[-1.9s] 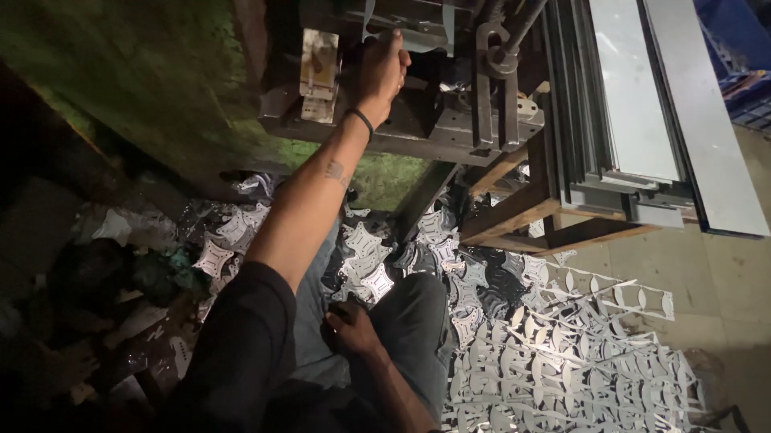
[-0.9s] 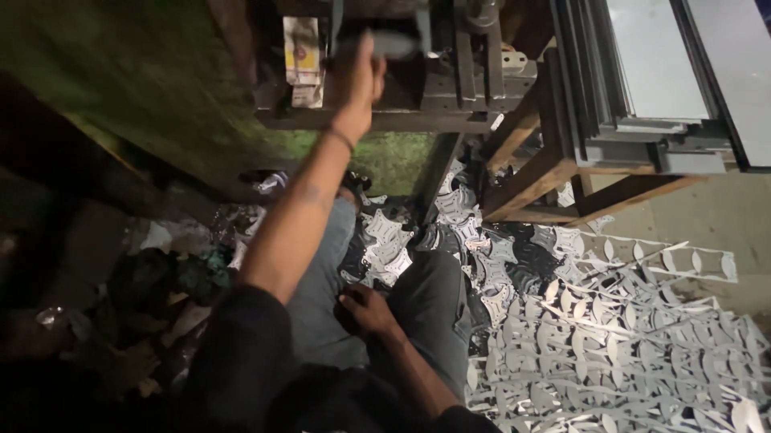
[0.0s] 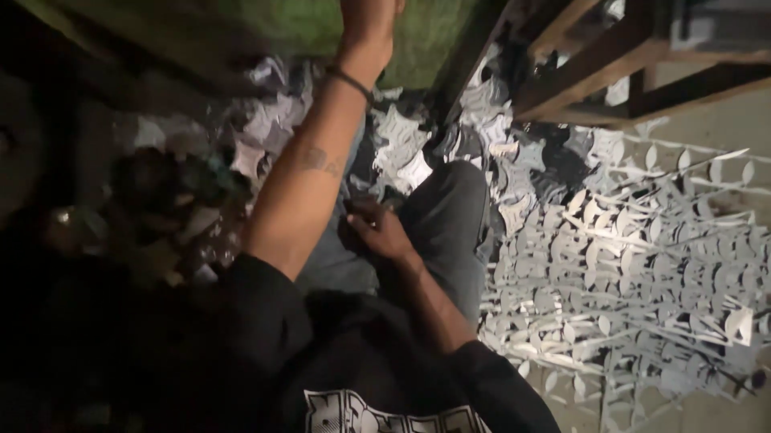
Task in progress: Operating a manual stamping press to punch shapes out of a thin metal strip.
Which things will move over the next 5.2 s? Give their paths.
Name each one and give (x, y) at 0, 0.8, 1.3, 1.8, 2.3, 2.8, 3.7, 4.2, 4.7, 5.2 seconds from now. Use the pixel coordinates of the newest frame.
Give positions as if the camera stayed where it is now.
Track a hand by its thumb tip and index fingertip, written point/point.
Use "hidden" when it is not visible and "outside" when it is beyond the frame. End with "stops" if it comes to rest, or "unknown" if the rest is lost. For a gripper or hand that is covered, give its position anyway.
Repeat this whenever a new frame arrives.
left hand: outside outside/(361, 22) outside outside (323, 68)/(349, 101) (359, 75)/(377, 122) (332, 65)/(380, 21) (321, 97)/(368, 75) (350, 213)/(381, 207) (326, 236)/(382, 220)
right hand: (351, 219)/(357, 206) (341, 232)/(346, 210) (347, 220)/(352, 200) (355, 214)/(357, 190) (355, 229)/(355, 209) (350, 235)/(349, 229) (363, 252)/(360, 253) (369, 247)/(367, 239) (389, 219)/(391, 208) (421, 223)/(435, 227)

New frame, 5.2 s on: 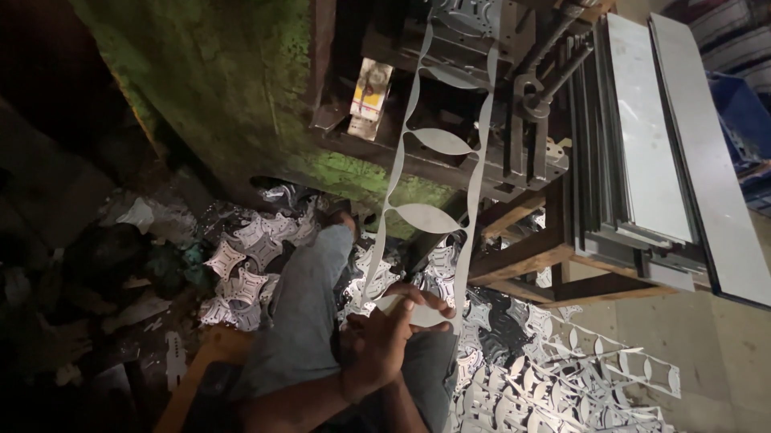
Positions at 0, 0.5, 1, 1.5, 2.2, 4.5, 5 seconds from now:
punched thin metal strip: (435, 162) (444, 161) (440, 162) (448, 168) (475, 146) hidden hidden
left hand: (382, 304)/(421, 303) (431, 313)/(431, 300) (432, 314)/(431, 298) (427, 306)/(436, 300) (499, 261)/(506, 240) unknown
right hand: (387, 323)/(399, 329) (377, 318)/(396, 309) (393, 315)/(409, 309) (405, 319)/(413, 303) (375, 324)/(382, 314) (366, 320)/(365, 318) (362, 319)/(360, 321)

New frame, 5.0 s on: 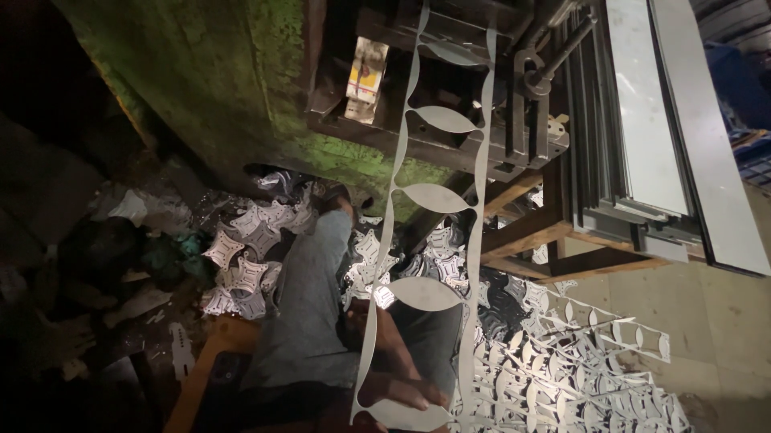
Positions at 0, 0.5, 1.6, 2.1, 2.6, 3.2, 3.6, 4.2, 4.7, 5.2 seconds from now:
punched thin metal strip: hidden (437, 205) (466, 206) (592, 331) (665, 404) hidden hidden hidden hidden hidden
right hand: (350, 313)/(348, 315) (520, 269)/(466, 244) (490, 369)/(500, 334) unknown

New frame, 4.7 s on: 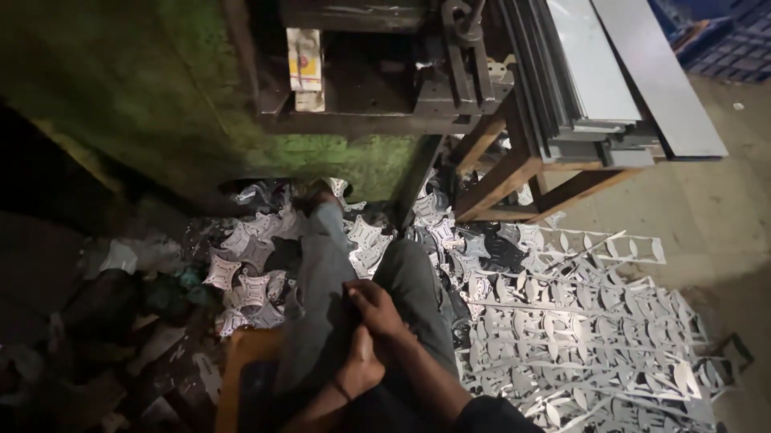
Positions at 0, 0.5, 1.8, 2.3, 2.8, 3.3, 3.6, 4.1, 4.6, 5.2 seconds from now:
left hand: (374, 347)/(379, 333) (366, 320)/(382, 310) (348, 249)/(357, 246) (357, 252)/(358, 250) (365, 252)/(368, 247) (362, 252)/(368, 252) (363, 252)/(367, 253) (364, 251)/(366, 256) stops
right hand: (351, 291)/(347, 285) (349, 279)/(345, 274) (357, 243)/(346, 247) (362, 244)/(343, 250) (350, 249)/(336, 246) stops

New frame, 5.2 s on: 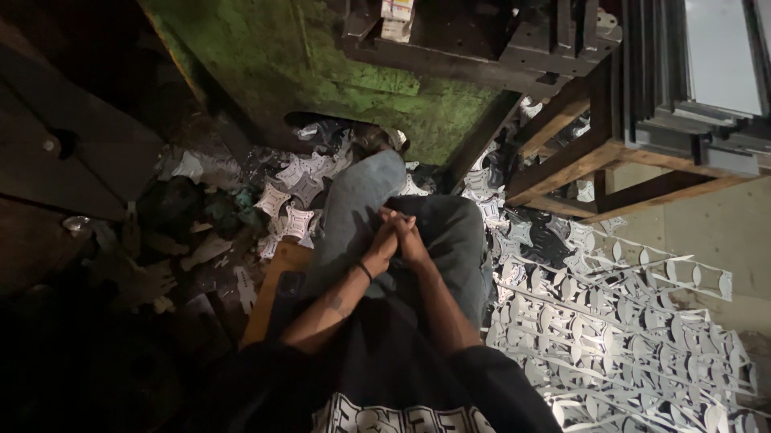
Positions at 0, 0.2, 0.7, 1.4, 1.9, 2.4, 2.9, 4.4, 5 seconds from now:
left hand: (408, 220)/(407, 230) (408, 224)/(409, 230) (411, 227)/(412, 226) (400, 223)/(403, 227) (399, 225)/(404, 231) (404, 232)/(404, 240) (403, 228)/(403, 237) (424, 125)/(428, 135) (414, 154)/(418, 169)
right hand: (396, 215)/(383, 211) (393, 217)/(381, 214) (394, 222)/(383, 219) (391, 211)/(373, 208) (391, 217)/(377, 220) (395, 227)/(383, 230) (393, 231)/(379, 232) (432, 234)/(466, 220) (433, 236)/(467, 222)

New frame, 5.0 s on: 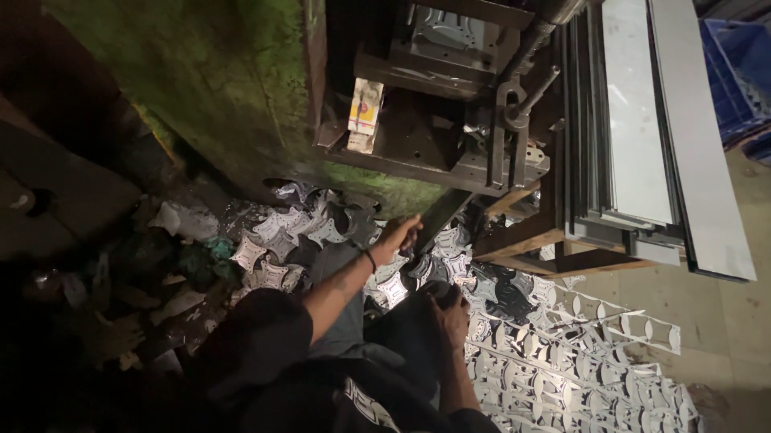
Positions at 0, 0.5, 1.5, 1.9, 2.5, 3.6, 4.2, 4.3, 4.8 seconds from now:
punched thin metal strip: hidden hidden hidden hidden hidden (445, 54) (452, 59) (452, 61) (451, 81)
left hand: (417, 217)/(419, 230) (398, 256)/(398, 267) (405, 290)/(397, 295) (406, 278)/(402, 288) (449, 119)/(449, 142) (445, 87)/(451, 118) (448, 88)/(453, 118) stops

